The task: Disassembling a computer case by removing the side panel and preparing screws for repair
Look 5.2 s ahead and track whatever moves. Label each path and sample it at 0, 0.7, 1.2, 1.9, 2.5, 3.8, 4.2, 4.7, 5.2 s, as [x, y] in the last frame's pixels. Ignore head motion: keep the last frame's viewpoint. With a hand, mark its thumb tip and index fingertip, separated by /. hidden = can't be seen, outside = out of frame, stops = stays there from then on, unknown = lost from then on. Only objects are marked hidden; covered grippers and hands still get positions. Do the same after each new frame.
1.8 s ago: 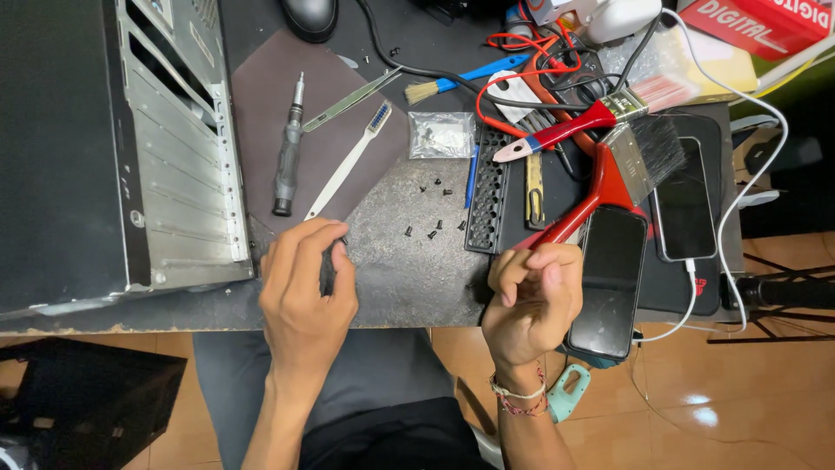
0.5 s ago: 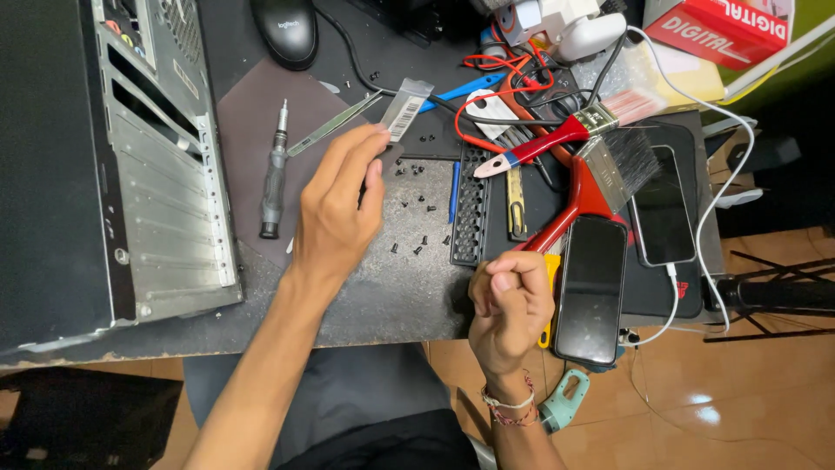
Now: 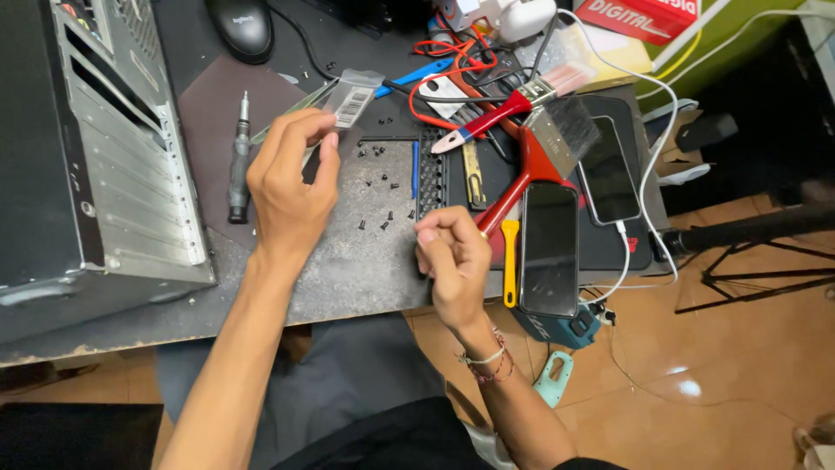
small clear plastic bag of screws: [352, 99] [397, 70] [405, 83] [415, 107] [413, 89] [396, 96] [394, 97] [400, 74] [399, 79]
left hand: [329, 130]/[331, 121] [369, 79]/[374, 64] [429, 123]/[401, 60] [428, 125]/[417, 84] [425, 115]/[393, 47] [370, 83]/[386, 66] [375, 77]/[385, 59] [378, 75]/[379, 71] [365, 73]/[384, 75]
right hand: [424, 231]/[417, 227] [432, 85]/[417, 76] [429, 91]/[436, 109] [433, 98]/[438, 97] [435, 85]/[436, 80] [426, 101]/[422, 90] [419, 111]/[403, 105] [436, 98]/[402, 101] [424, 108]/[394, 79]

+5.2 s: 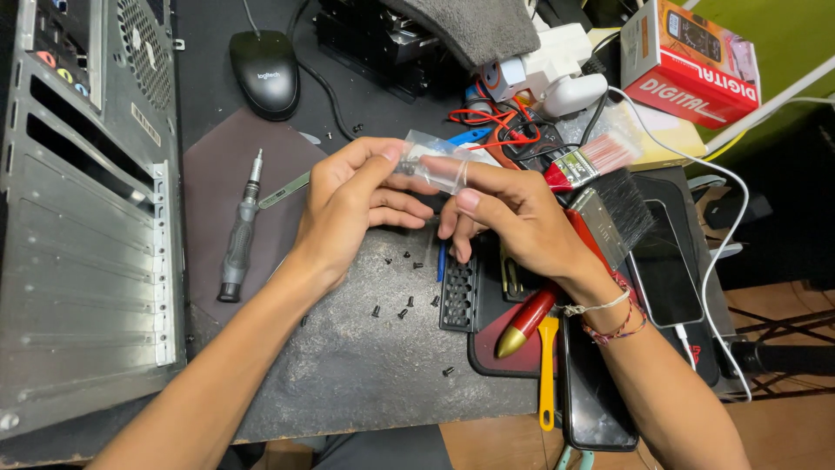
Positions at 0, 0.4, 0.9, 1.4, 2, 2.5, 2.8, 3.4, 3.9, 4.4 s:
small clear plastic bag of screws: [433, 162] [439, 159] [448, 152] [450, 153] [448, 160] [452, 154] [449, 156] [447, 159] [440, 162] [436, 163]
left hand: [393, 152]/[415, 153] [398, 154]/[418, 143] [404, 166]/[418, 133] [414, 166]/[416, 150] [416, 169]/[416, 157] [425, 182]/[420, 151] [427, 179]/[418, 153] [431, 185]/[419, 153] [422, 176]/[420, 164] [417, 174]/[415, 164]

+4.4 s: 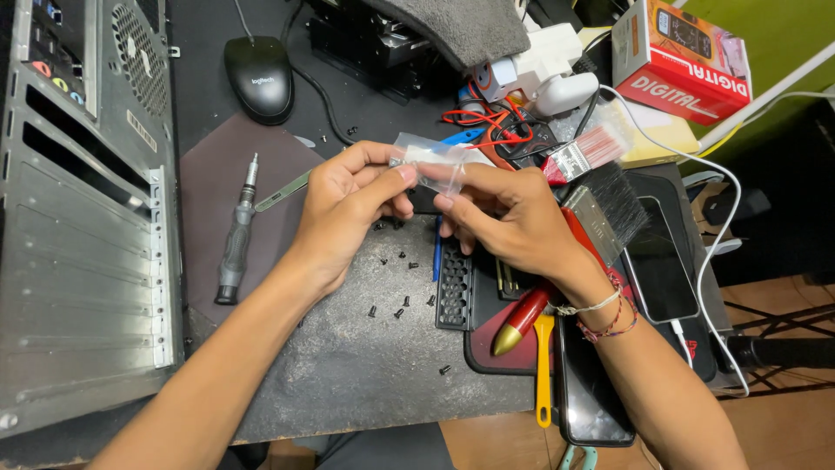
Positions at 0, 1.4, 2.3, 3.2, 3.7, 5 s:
small clear plastic bag of screws: [429, 163] [425, 167] [427, 163] [381, 107] [435, 179] [428, 186]
left hand: [411, 174]/[409, 165] [425, 187]/[411, 165] [429, 193]/[419, 169] [367, 127]/[369, 124] [428, 174]/[431, 161] [423, 163]/[425, 165]
right hand: [441, 204]/[421, 165] [461, 188]/[422, 174] [448, 199]/[433, 183] [521, 154]/[508, 150] [462, 174]/[451, 171] [453, 182]/[446, 166]

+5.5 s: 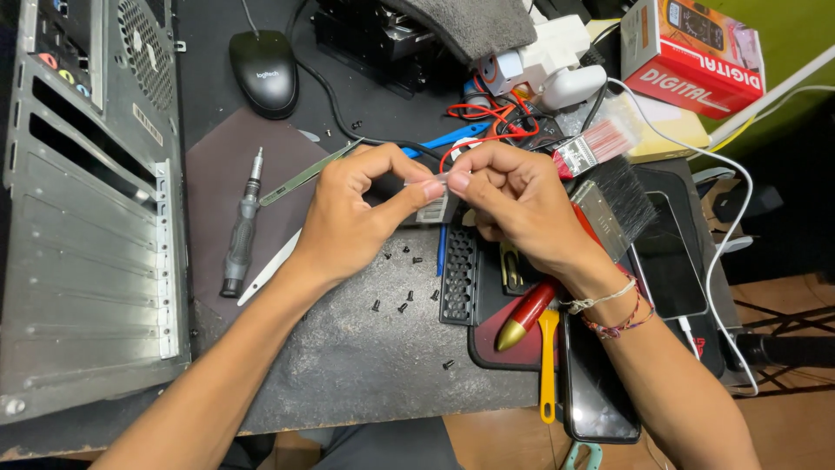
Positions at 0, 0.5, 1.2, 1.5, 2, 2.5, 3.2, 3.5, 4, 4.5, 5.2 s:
small clear plastic bag of screws: [434, 204] [461, 150] [458, 152] [438, 164] [359, 162] stops
gray precision screwdriver: [243, 228] [243, 228] [243, 228] [243, 228] [243, 228] [243, 228] [243, 228] [243, 228] [243, 228] [230, 238] [273, 186]
small black screw: hidden hidden hidden hidden hidden hidden hidden [432, 189] [335, 267] [210, 367] [200, 378]
left hand: [434, 186]/[432, 185] [381, 207]/[388, 164] [345, 172]/[334, 131] [337, 167]/[349, 139] [388, 172]/[390, 151] [434, 217]/[439, 194] [443, 207]/[444, 210] [422, 191]/[422, 197] [347, 260]/[346, 265] [198, 386]/[211, 374] [181, 398]/[207, 387]
right hand: [454, 176]/[449, 177] [494, 134]/[489, 139] [489, 138]/[485, 141] [471, 151]/[468, 149] [464, 182]/[446, 159] [452, 186]/[446, 174] [449, 190]/[432, 183] [455, 182]/[435, 194] [437, 212]/[412, 226] [225, 305]/[207, 280] [252, 223]/[290, 239]

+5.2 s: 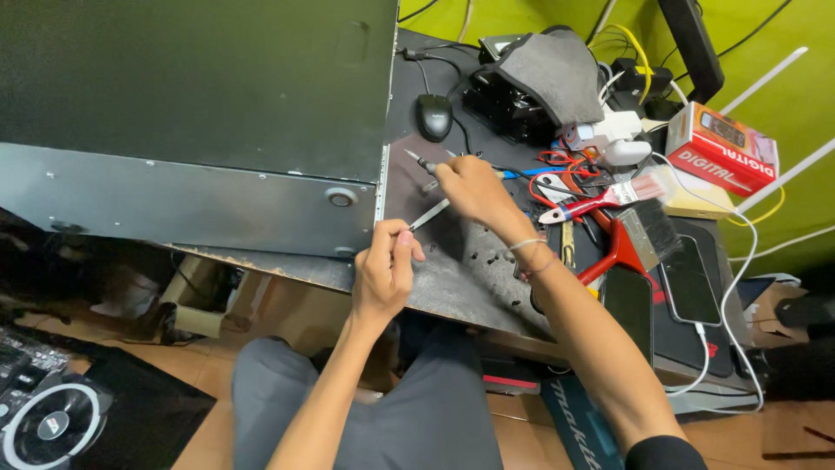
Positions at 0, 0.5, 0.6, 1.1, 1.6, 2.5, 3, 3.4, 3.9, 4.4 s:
gray precision screwdriver: [434, 170] [471, 269] [469, 289] [474, 351] [487, 327] [468, 259] [464, 256] [467, 257] [470, 254] [495, 254]
small black screw: [411, 228] [406, 276] [403, 298] [414, 359] [433, 325] hidden hidden hidden hidden [455, 232]
left hand: [402, 233]/[409, 237] [400, 267]/[418, 285] [395, 284]/[403, 308] [407, 347]/[412, 375] [426, 310]/[437, 335] [427, 220]/[431, 242] [425, 219]/[428, 242] [422, 220]/[427, 242] [426, 221]/[430, 244] [433, 224]/[428, 247]
right hand: [439, 172]/[447, 192] [489, 288]/[487, 303] [485, 311]/[472, 317] [490, 384]/[473, 369] [501, 354]/[491, 341] [472, 216]/[451, 215] [483, 219]/[454, 214] [481, 213]/[459, 208] [470, 255]/[471, 241] [500, 255]/[496, 244]

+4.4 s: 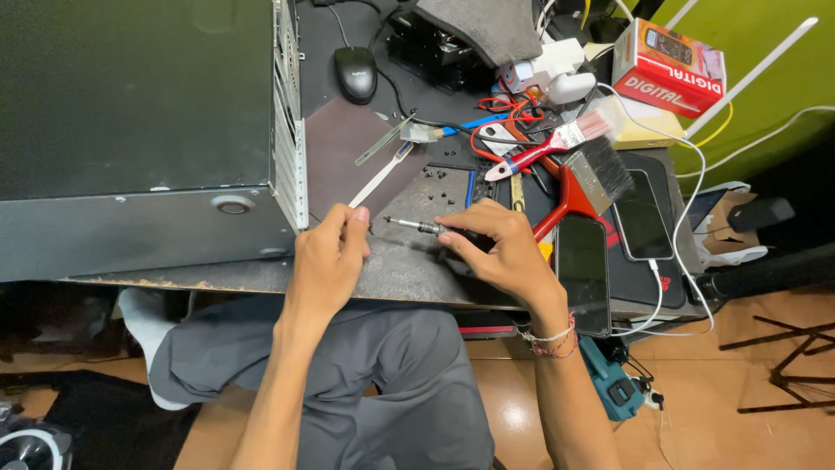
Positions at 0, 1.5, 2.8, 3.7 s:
gray precision screwdriver: [440, 231] [365, 131] [343, 123] [357, 167]
small black screw: [388, 219] [300, 153] [284, 147] [333, 193]
left hand: [362, 214]/[363, 238] [266, 174]/[213, 139] [265, 180]/[177, 164] [345, 230]/[358, 228]
right hand: [441, 237]/[434, 225] [374, 137]/[369, 136] [357, 119]/[348, 127] [382, 169]/[355, 162]

